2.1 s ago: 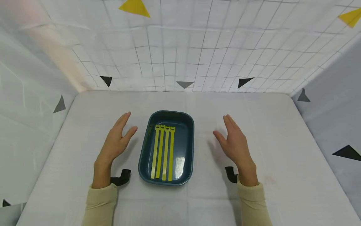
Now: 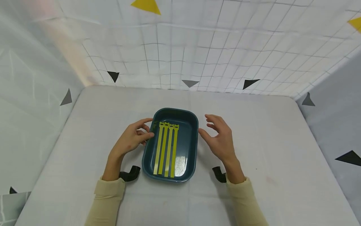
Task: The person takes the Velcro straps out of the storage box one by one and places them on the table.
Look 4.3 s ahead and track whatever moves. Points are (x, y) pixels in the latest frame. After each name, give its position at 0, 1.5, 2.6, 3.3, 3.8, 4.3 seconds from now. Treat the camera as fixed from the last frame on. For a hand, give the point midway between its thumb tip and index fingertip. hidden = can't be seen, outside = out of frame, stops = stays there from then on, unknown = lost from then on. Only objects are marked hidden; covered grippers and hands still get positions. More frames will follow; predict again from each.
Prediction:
right hand: (205, 123) (185, 115) (178, 114) (176, 116) (171, 117) (165, 118)

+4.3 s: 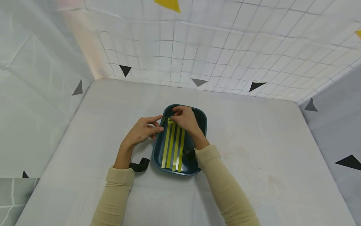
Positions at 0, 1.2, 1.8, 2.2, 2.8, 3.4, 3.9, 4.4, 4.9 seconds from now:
yellow Velcro strap: (166, 143) (166, 143) (166, 143) (166, 139) (166, 139) (166, 139) (169, 135) (173, 131) (178, 131)
right hand: (175, 114) (173, 118) (174, 121) (173, 117) (173, 117) (172, 116) (176, 113) (179, 108) (185, 108)

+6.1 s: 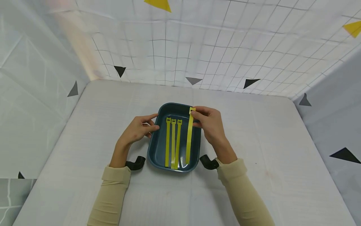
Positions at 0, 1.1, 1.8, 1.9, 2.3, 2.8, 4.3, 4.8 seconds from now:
yellow Velcro strap: (190, 134) (209, 143) (208, 146) stops
right hand: (195, 110) (213, 118) (213, 123) (212, 123) (212, 124) (213, 126) (218, 123) (215, 117)

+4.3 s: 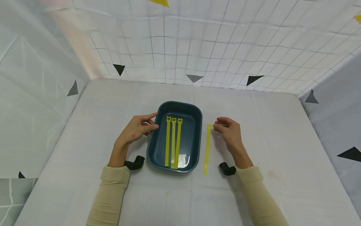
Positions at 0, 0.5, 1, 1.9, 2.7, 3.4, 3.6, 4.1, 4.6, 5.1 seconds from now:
right hand: (219, 122) (216, 116) (212, 112) (203, 108) (191, 105) (179, 107) (178, 108) (175, 111) (174, 113) (172, 113)

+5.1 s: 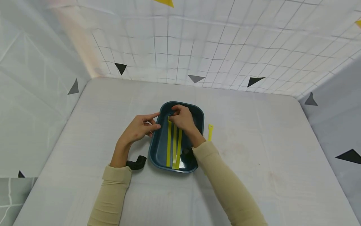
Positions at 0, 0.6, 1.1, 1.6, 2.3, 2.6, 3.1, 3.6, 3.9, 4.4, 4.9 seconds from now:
yellow Velcro strap: (169, 141) (169, 141) (169, 141) (169, 142) (162, 139) (160, 138) (163, 135) stops

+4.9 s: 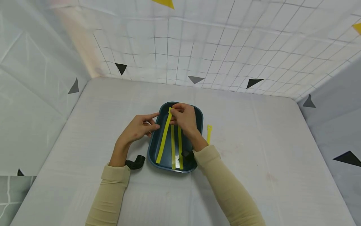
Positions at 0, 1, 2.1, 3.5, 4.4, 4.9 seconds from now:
yellow Velcro strap: (165, 135) (170, 135) (181, 135) (197, 139) (207, 143) (213, 146)
right hand: (174, 108) (179, 107) (188, 106) (203, 109) (213, 115) (218, 118)

